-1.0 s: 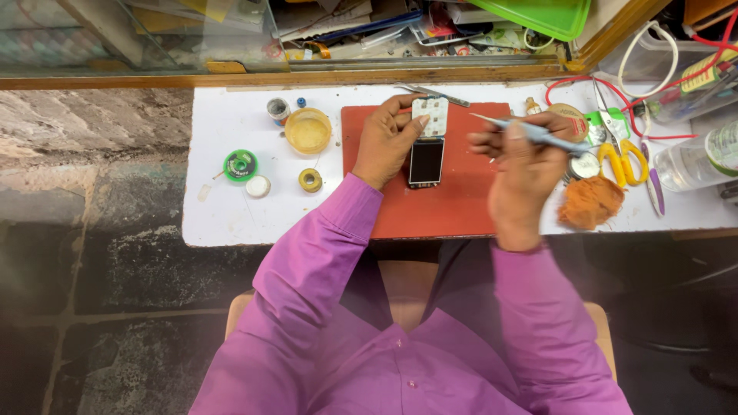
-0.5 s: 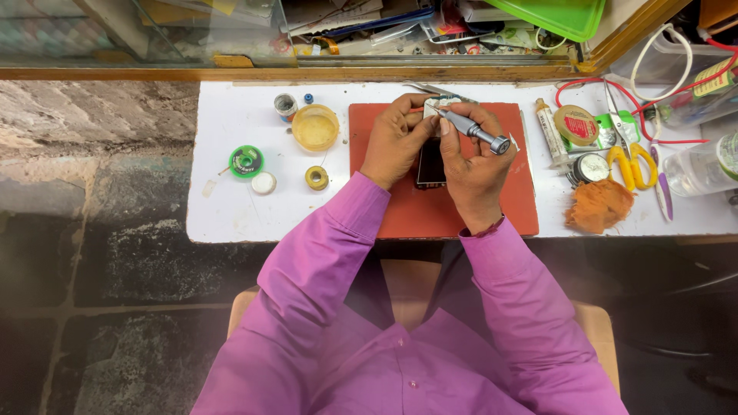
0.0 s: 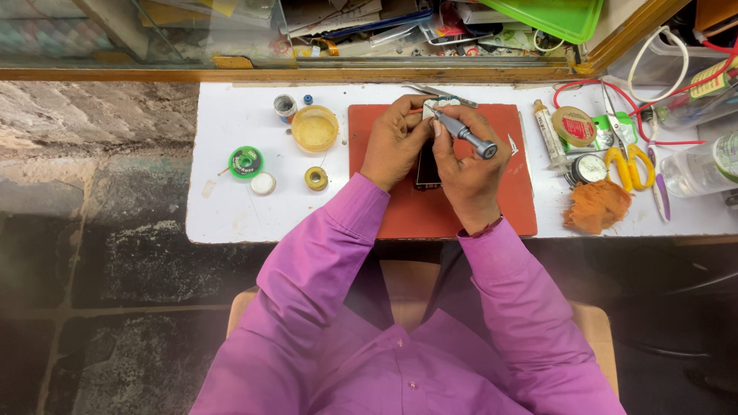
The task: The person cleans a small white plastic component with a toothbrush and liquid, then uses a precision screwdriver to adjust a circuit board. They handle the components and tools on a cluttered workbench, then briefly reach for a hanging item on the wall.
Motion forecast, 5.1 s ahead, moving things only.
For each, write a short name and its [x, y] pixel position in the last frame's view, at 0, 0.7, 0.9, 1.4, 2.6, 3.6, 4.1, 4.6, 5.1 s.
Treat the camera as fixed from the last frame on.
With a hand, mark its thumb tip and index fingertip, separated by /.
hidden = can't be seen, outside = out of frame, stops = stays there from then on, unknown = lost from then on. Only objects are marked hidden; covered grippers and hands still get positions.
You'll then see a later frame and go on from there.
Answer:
blue-grey precision screwdriver: [462, 131] [506, 129] [505, 129] [504, 130] [499, 124] [498, 151] [493, 152] [471, 158] [471, 153]
right hand: [439, 126]/[446, 110] [478, 121]/[488, 110] [479, 122]/[489, 111] [477, 121]/[485, 111] [467, 116]/[477, 107] [470, 145]/[480, 136] [466, 144]/[475, 134] [445, 155]/[453, 142] [449, 152]/[455, 141]

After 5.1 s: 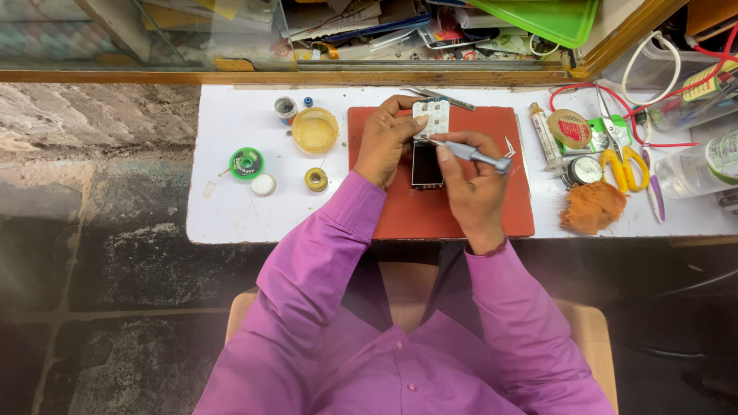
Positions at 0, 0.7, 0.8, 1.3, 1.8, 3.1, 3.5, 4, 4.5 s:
phone circuit board with screen: [428, 141] [429, 134] [430, 130] [437, 125] [447, 135] [453, 156] [444, 150] [442, 153] [439, 153]
blue-grey precision screwdriver: [468, 153] [538, 153] [538, 152] [539, 164] stops
left hand: [424, 118]/[422, 103] [420, 112]/[418, 92] [420, 113]/[418, 92] [429, 121]/[431, 102] [438, 141]/[445, 123] [431, 174]/[434, 160] [428, 166]/[428, 155] [408, 170]/[408, 159] [422, 165]/[422, 143]
right hand: [447, 153]/[453, 143] [525, 153]/[543, 151] [524, 152]/[540, 150] [463, 168]/[483, 144] [454, 152]/[454, 140] [462, 154]/[496, 121] [461, 158]/[460, 119] [444, 163]/[450, 129] [440, 165]/[449, 139]

